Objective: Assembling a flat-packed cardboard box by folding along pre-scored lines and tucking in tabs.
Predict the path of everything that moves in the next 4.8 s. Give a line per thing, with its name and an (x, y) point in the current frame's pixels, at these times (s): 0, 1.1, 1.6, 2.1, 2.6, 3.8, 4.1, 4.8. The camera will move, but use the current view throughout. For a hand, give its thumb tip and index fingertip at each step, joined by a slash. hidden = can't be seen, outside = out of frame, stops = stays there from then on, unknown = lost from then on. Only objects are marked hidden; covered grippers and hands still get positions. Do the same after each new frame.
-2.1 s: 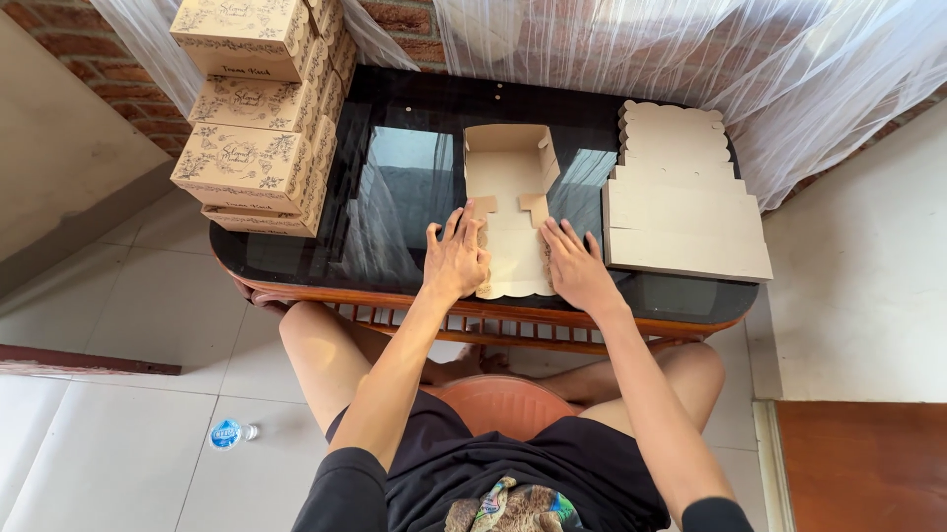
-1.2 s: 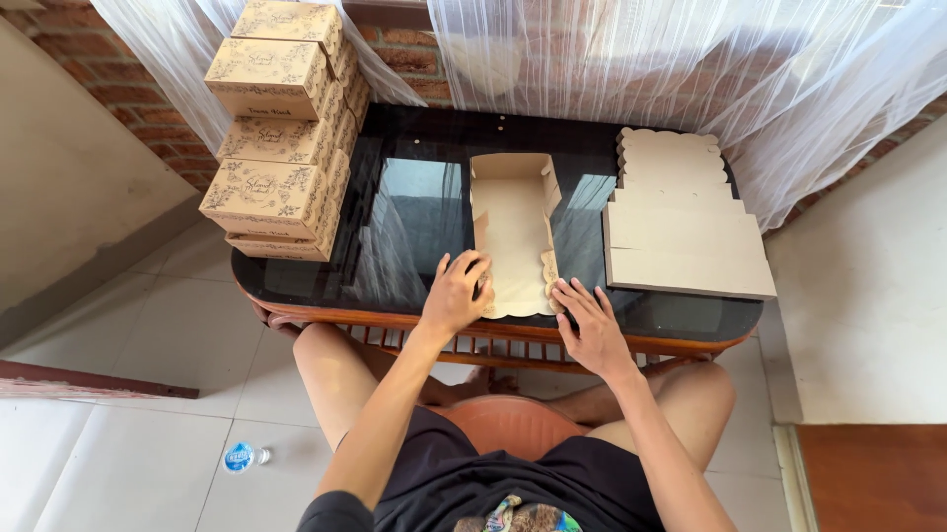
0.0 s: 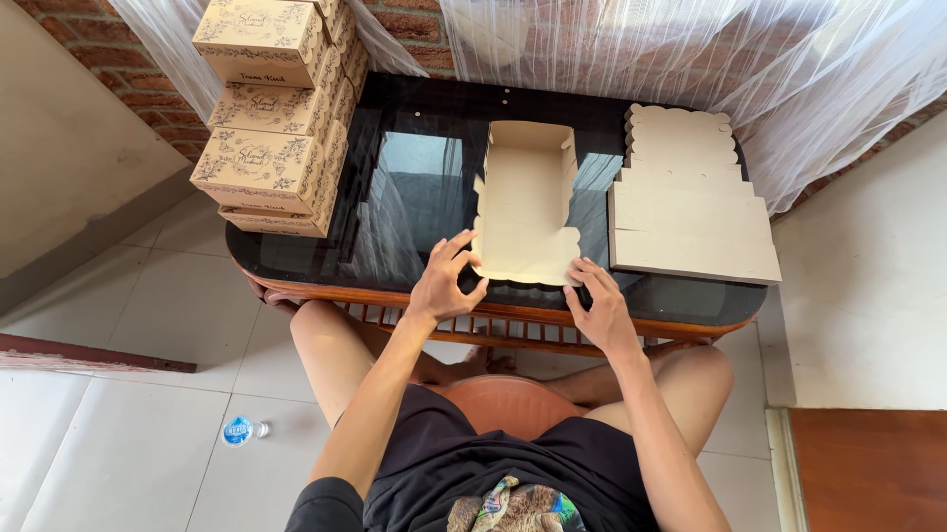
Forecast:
left hand: (486, 282)/(477, 270) (490, 264)/(489, 261) (517, 269)/(512, 263) (504, 300)/(484, 264) (521, 289)/(497, 248) (569, 290)/(559, 286) (559, 285)/(553, 288) (570, 269)/(559, 276)
right hand: (564, 289)/(567, 273) (485, 301)/(508, 267) (531, 304)/(558, 268) (531, 308)/(558, 267) (591, 258)/(587, 243) (577, 264)/(582, 263) (578, 266)/(582, 264) (579, 270)/(583, 272)

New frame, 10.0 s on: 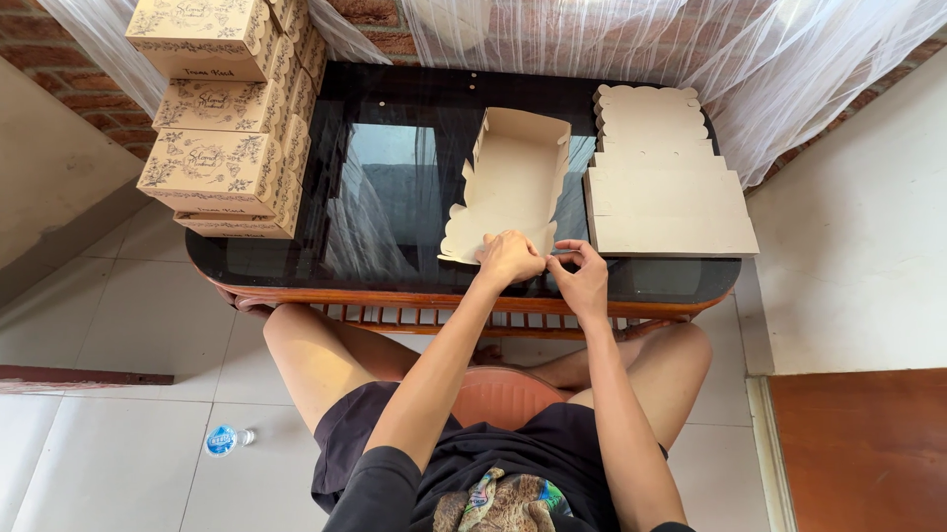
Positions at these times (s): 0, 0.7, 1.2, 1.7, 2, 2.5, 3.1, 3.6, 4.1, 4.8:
left hand: (540, 266)/(538, 270) (516, 241)/(520, 239) (448, 248)/(448, 227) (445, 259)/(452, 226) (439, 260)/(453, 229) (447, 258)/(450, 254) (447, 262)/(447, 221) (465, 253)/(460, 253) (456, 251)/(456, 256) (456, 253)/(457, 258)
right hand: (549, 260)/(555, 247) (543, 262)/(552, 256) (552, 260)/(561, 241) (462, 272)/(469, 271) (456, 273)/(464, 266) (474, 259)/(478, 270) (464, 260)/(474, 266) (472, 262)/(470, 262) (463, 255)/(467, 256) (472, 253)/(469, 252)

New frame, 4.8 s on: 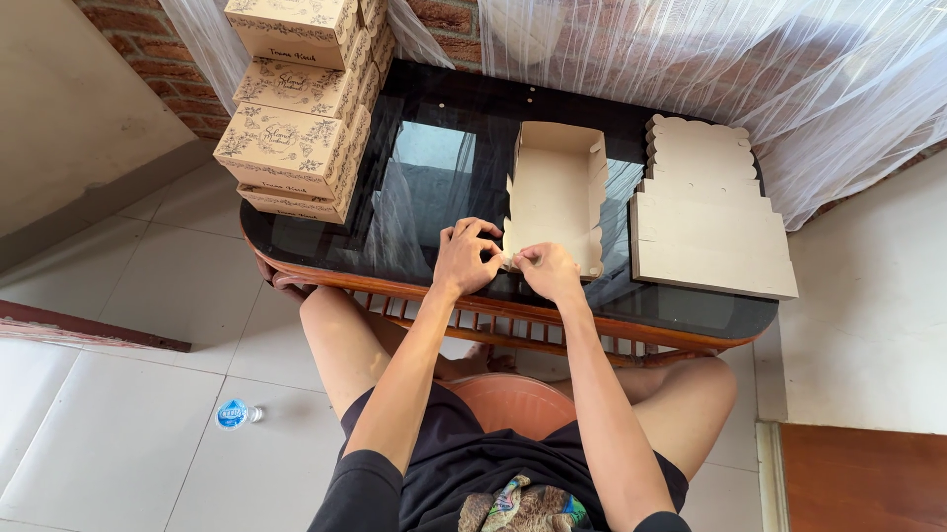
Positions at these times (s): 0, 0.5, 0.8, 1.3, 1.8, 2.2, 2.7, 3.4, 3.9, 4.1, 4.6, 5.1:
partly folded brown cardboard box: (555, 201) (556, 200) (556, 200) (558, 200) (555, 198) (557, 198) (557, 199) (554, 199) (555, 199) (553, 200) (543, 217) (544, 220)
left hand: (500, 258)/(500, 264) (500, 258)/(500, 262) (501, 257)/(498, 261) (503, 252)/(495, 261) (503, 255)/(498, 261) (504, 256)/(498, 262) (505, 256)/(500, 261) (508, 250)/(497, 258) (505, 254)/(499, 260) (503, 256)/(497, 261) (506, 251)/(492, 253) (502, 254)/(498, 234)
right hand: (516, 261)/(512, 260) (516, 261)/(511, 260) (515, 259)/(512, 259) (511, 259)/(509, 256) (512, 259)/(509, 257) (513, 259)/(510, 257) (514, 260)/(508, 258) (515, 257)/(515, 259) (512, 261)/(513, 262) (511, 261)/(514, 252) (506, 288)/(510, 268) (604, 237)/(600, 226)

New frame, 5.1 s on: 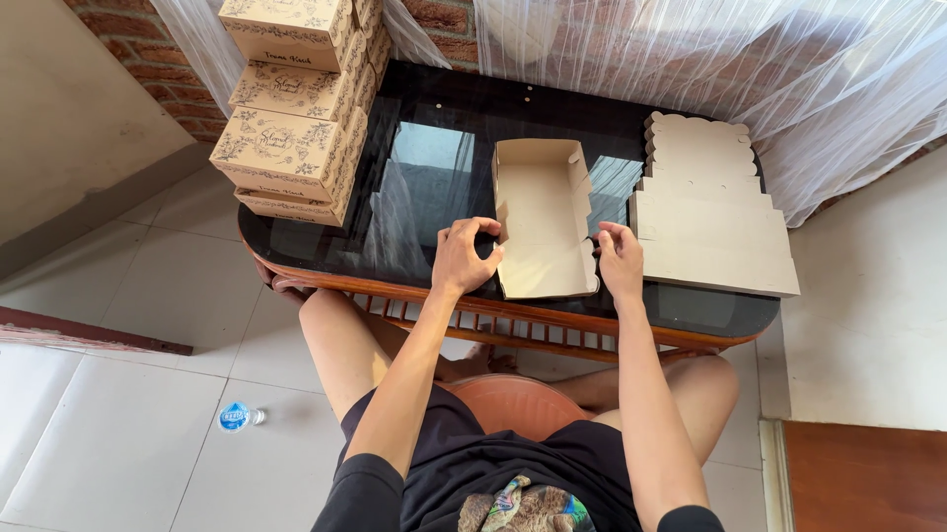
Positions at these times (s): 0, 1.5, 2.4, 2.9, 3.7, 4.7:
partly folded brown cardboard box: (543, 219) (544, 219) (544, 220) (545, 221) (545, 224) (537, 249)
left hand: (501, 254)/(497, 234) (513, 259)/(509, 227) (492, 234)/(492, 230) (485, 236)/(495, 229) (508, 248)/(493, 218) (436, 215)/(437, 202)
right hand: (603, 236)/(599, 225) (600, 238)/(592, 231) (600, 245)/(592, 224) (599, 243)/(594, 230) (586, 243)/(592, 232) (607, 291)/(591, 295)

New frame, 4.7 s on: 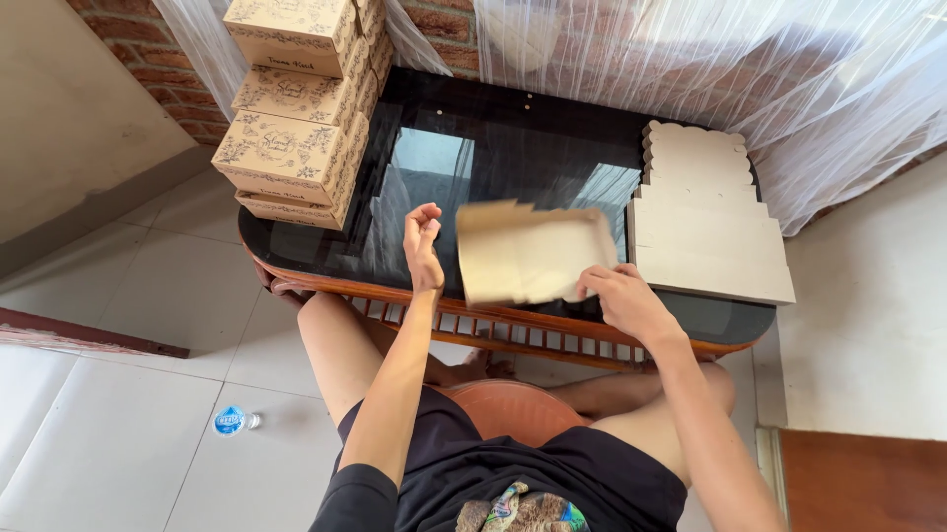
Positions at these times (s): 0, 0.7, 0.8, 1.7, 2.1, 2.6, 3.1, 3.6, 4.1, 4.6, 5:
left hand: (434, 219)/(435, 206) (495, 246)/(486, 227) (505, 254)/(495, 232) (488, 243)/(478, 253) (493, 240)/(480, 253) (495, 243)/(487, 244) (490, 236)/(486, 246) stops
right hand: (604, 296)/(588, 300) (613, 252)/(587, 250) (605, 240)/(580, 240) (499, 246)/(496, 255) (487, 266)/(494, 253) (488, 231)/(489, 246) (491, 240)/(492, 242) (494, 243)/(494, 251) (500, 233)/(494, 245) (493, 235)/(492, 245) (490, 237)/(492, 245)

